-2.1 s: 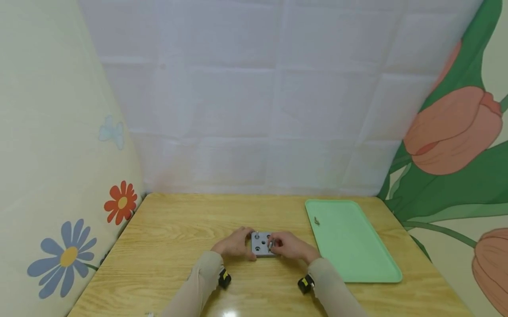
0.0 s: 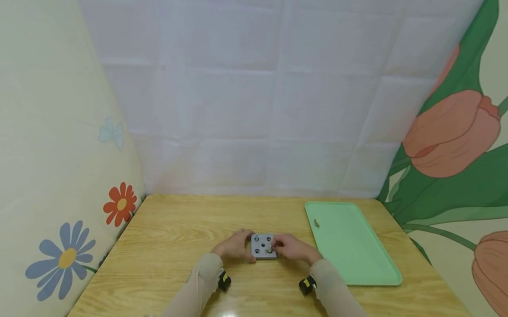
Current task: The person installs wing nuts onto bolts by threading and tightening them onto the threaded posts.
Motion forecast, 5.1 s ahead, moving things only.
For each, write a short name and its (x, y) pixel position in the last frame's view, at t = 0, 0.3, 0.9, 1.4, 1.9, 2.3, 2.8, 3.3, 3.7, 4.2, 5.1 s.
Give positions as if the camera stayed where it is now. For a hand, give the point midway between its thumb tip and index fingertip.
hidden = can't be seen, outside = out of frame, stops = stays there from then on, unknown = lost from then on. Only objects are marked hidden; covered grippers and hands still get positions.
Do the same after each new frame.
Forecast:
right hand: (276, 252) (274, 253) (272, 254) (274, 254) (272, 254) (275, 255) (272, 251) (270, 253) (270, 253) (273, 249) (319, 224)

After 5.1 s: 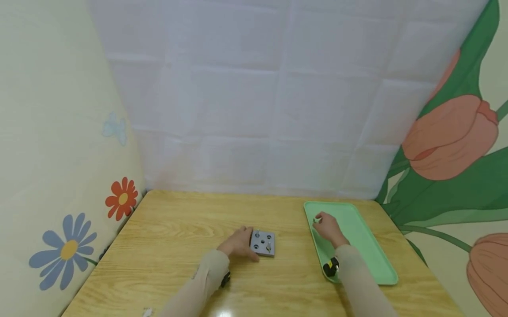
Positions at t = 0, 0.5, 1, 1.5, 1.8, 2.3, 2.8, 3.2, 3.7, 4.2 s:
small metal wing nut: (268, 247) (265, 249) (266, 249) (264, 248) (262, 248) (260, 249) stops
small metal wing nut: (316, 221) (315, 222) (316, 223) (312, 218) (306, 216) (292, 223) (283, 229) (278, 231) (273, 231) (270, 231)
right hand: (318, 223) (317, 225) (319, 228) (316, 223) (309, 220) (296, 226) (286, 233) (281, 236) (276, 236) (272, 236)

